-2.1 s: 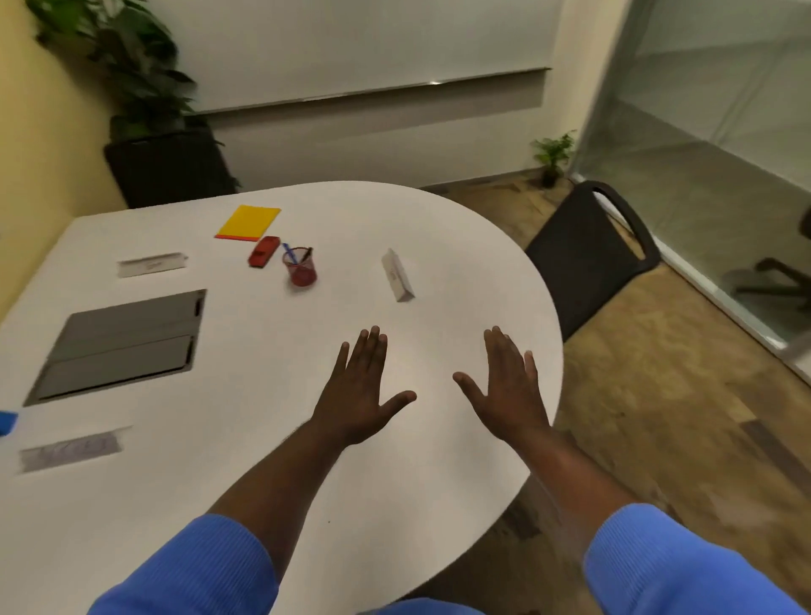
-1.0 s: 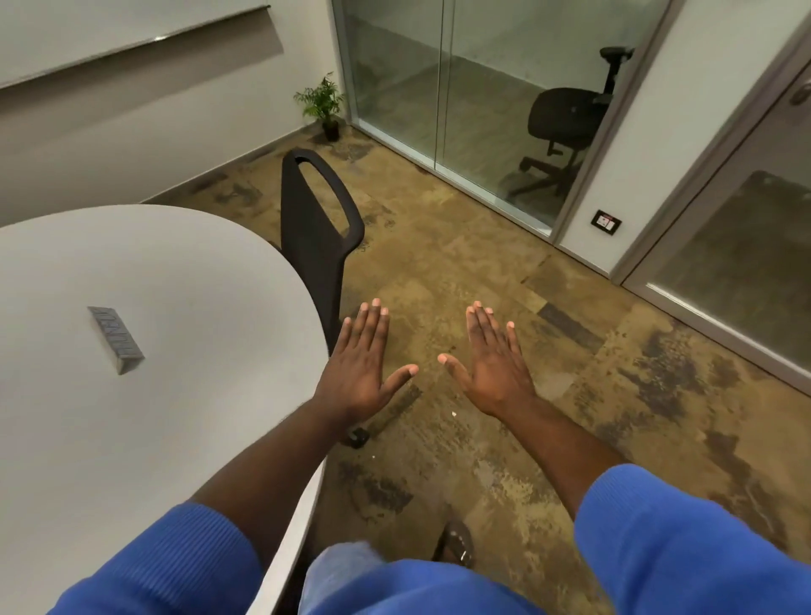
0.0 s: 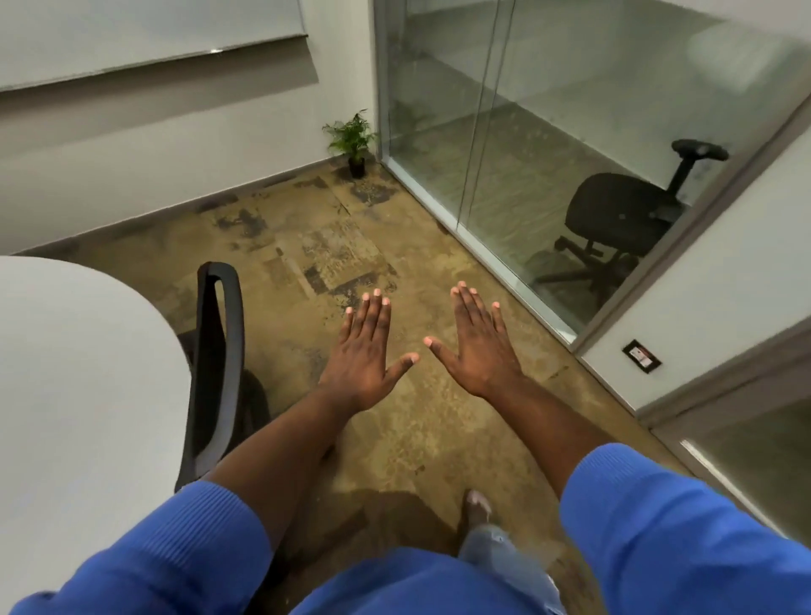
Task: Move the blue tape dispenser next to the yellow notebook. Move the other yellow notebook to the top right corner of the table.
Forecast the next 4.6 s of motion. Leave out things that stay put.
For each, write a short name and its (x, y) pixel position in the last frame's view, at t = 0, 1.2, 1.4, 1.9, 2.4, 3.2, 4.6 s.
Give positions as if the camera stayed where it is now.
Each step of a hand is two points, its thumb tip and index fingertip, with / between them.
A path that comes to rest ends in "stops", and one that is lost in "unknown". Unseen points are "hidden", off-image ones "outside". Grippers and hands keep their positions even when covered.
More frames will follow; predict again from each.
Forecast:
left hand: (415, 352)/(382, 298) (260, 150)/(217, 139) (216, 140)/(173, 132) (101, 121)/(50, 119) outside outside outside
right hand: (429, 338)/(458, 289) (265, 151)/(261, 127) (217, 138)/(208, 117) (107, 115)/(84, 100) outside outside outside

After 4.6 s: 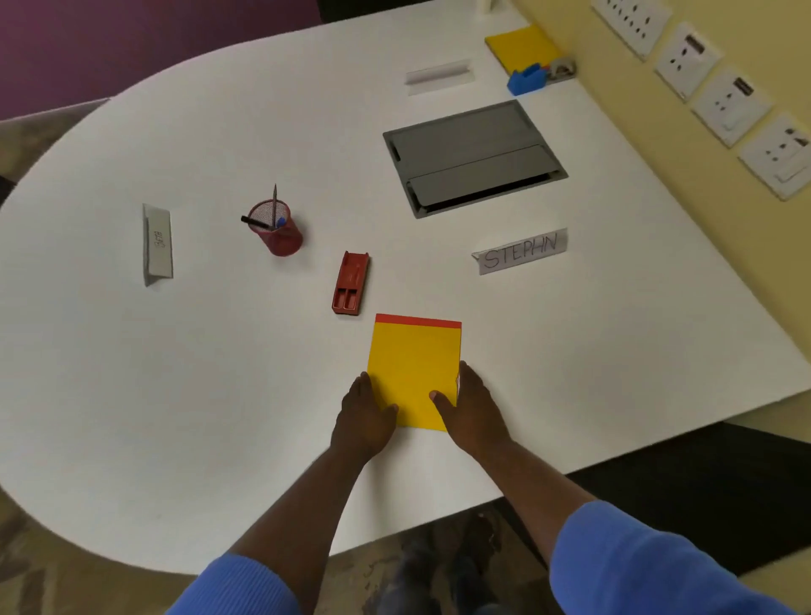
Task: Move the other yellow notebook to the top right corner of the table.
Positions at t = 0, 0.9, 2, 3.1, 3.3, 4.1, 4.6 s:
yellow notebook with red binding: (414, 370) (415, 382) (489, 345) (639, 262) (637, 239) (614, 172) (611, 167)
left hand: (396, 403)/(361, 372) (373, 382)/(374, 391) (448, 366)/(447, 353) (600, 292)/(593, 278) (606, 265)/(605, 255) (584, 194)/(593, 191) (611, 195)/(591, 170)
right hand: (434, 390)/(463, 362) (450, 383)/(461, 368) (555, 353)/(546, 352) (736, 258)/(718, 250) (726, 223)/(709, 216) (653, 186)/(660, 162) (621, 186)/(635, 164)

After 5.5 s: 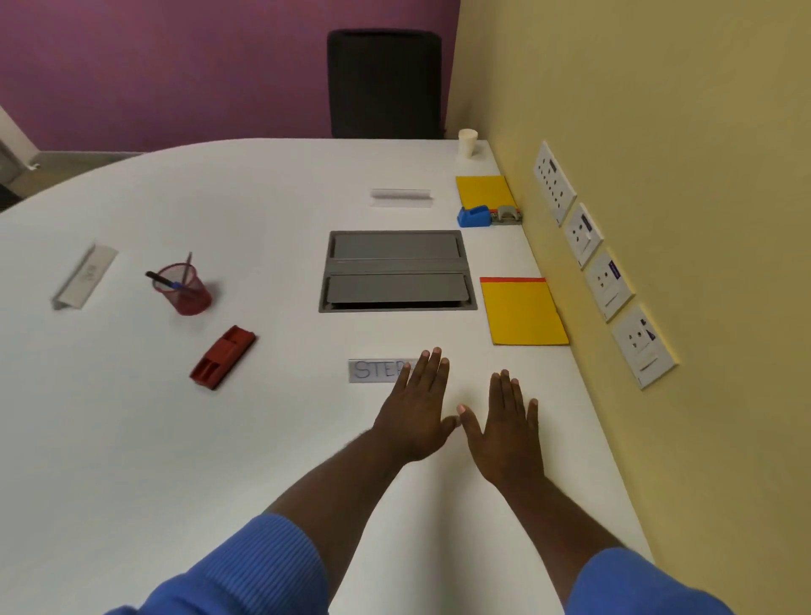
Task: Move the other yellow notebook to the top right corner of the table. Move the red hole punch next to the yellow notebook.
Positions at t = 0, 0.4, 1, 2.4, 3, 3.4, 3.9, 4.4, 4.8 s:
red plastic hole punch: (223, 356) (223, 356) (223, 356) (238, 354) (274, 338) (353, 314) (430, 295) (475, 265) (506, 255)
left hand: (457, 415)/(439, 359) (352, 462)/(330, 384) (264, 466)/(247, 396) (203, 352)/(210, 347) (250, 332)/(266, 299) (328, 308)/(337, 279) (395, 314)/(397, 289) stops
right hand: (460, 411)/(497, 377) (349, 465)/(416, 406) (249, 459)/(317, 398) (207, 360)/(243, 345) (253, 351)/(279, 320) (337, 324)/(364, 300) (410, 302)/(439, 287) (459, 270)/(487, 261) (495, 260)/(519, 251)

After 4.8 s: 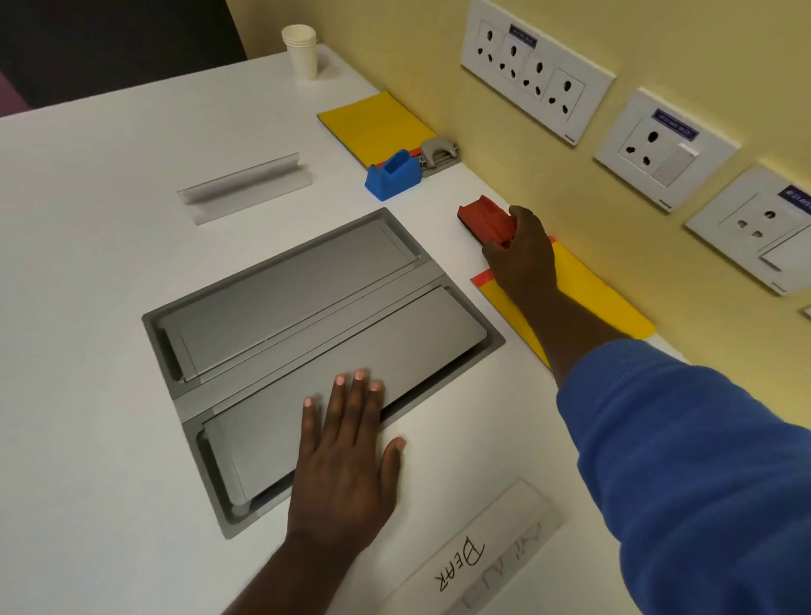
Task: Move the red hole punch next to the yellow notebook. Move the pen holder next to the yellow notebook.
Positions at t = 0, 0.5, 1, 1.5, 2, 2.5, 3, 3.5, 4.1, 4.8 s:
red plastic hole punch: (489, 223) (490, 222) (501, 204) stops
left hand: (395, 437)/(373, 383) (397, 438)/(373, 383) (394, 437)/(371, 381) (397, 438)/(365, 381) outside/(322, 521) outside outside outside outside outside
right hand: (484, 240)/(512, 211) (499, 248)/(519, 227) (506, 232)/(532, 222) (499, 273)/(544, 242) (500, 535)/(553, 445) outside outside outside outside outside

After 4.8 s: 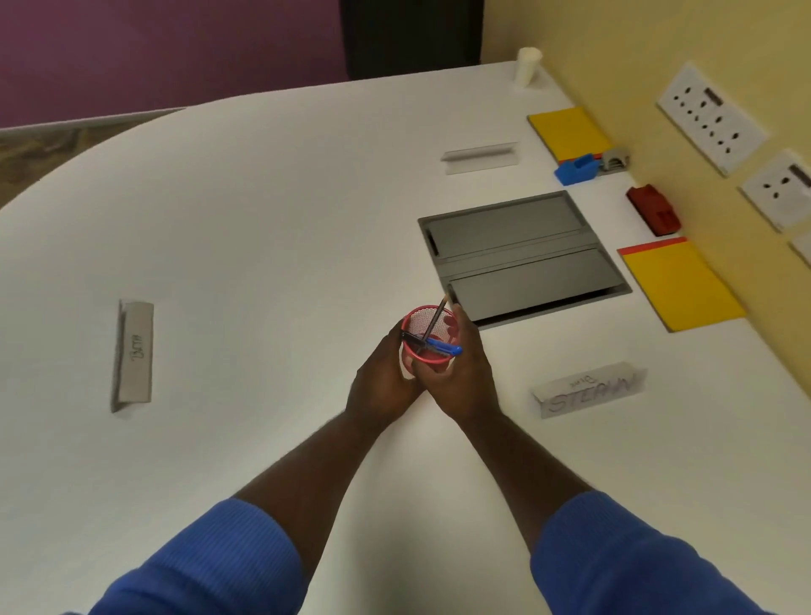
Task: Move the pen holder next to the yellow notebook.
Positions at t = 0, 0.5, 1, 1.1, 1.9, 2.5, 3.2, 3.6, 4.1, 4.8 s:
red mesh pen holder with pens: (431, 340) (599, 276) (626, 227) (620, 220) (623, 212) (626, 216) (626, 216) (626, 216) (626, 216) hidden
left hand: (447, 364)/(425, 318) (535, 335)/(515, 297) (529, 328)/(516, 293) (529, 327)/(515, 292) (528, 327)/(515, 293) (542, 324)/(519, 282) (536, 437)/(497, 364) (482, 587)/(436, 498) outside outside
right hand: (412, 359)/(458, 307) (579, 281)/(630, 253) (606, 225)/(655, 212) (603, 220)/(651, 207) (607, 224)/(656, 211) (584, 287)/(627, 266) (573, 423)/(624, 370) (516, 548)/(559, 470) outside/(419, 572) outside

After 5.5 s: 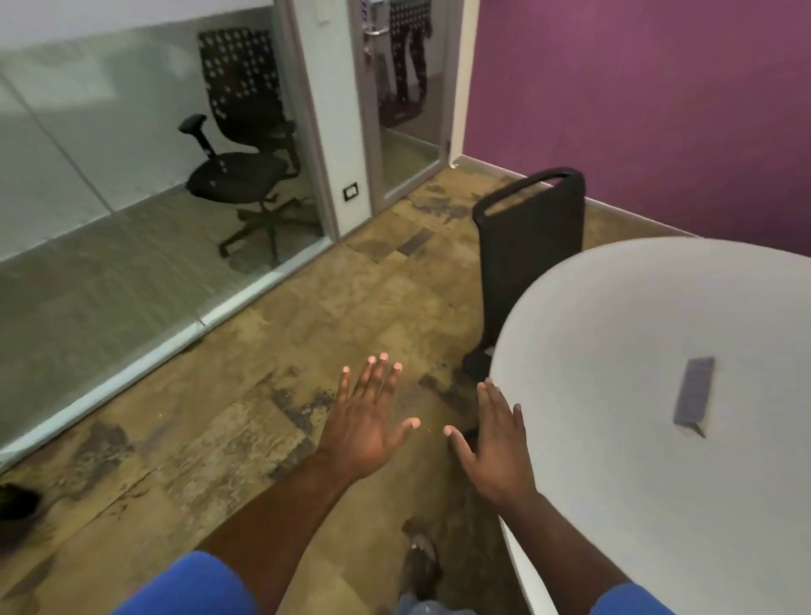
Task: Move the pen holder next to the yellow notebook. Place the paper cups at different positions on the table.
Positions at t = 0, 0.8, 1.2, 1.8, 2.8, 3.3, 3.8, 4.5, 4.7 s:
left hand: (415, 417)/(395, 366) (379, 196)/(375, 171) (419, 152)/(419, 132) (505, 116)/(511, 103) (726, 122)/(751, 116) outside outside outside outside
right hand: (453, 424)/(480, 384) (394, 191)/(421, 177) (428, 147)/(453, 141) (516, 115)/(539, 114) (743, 120)/(773, 130) outside outside outside outside

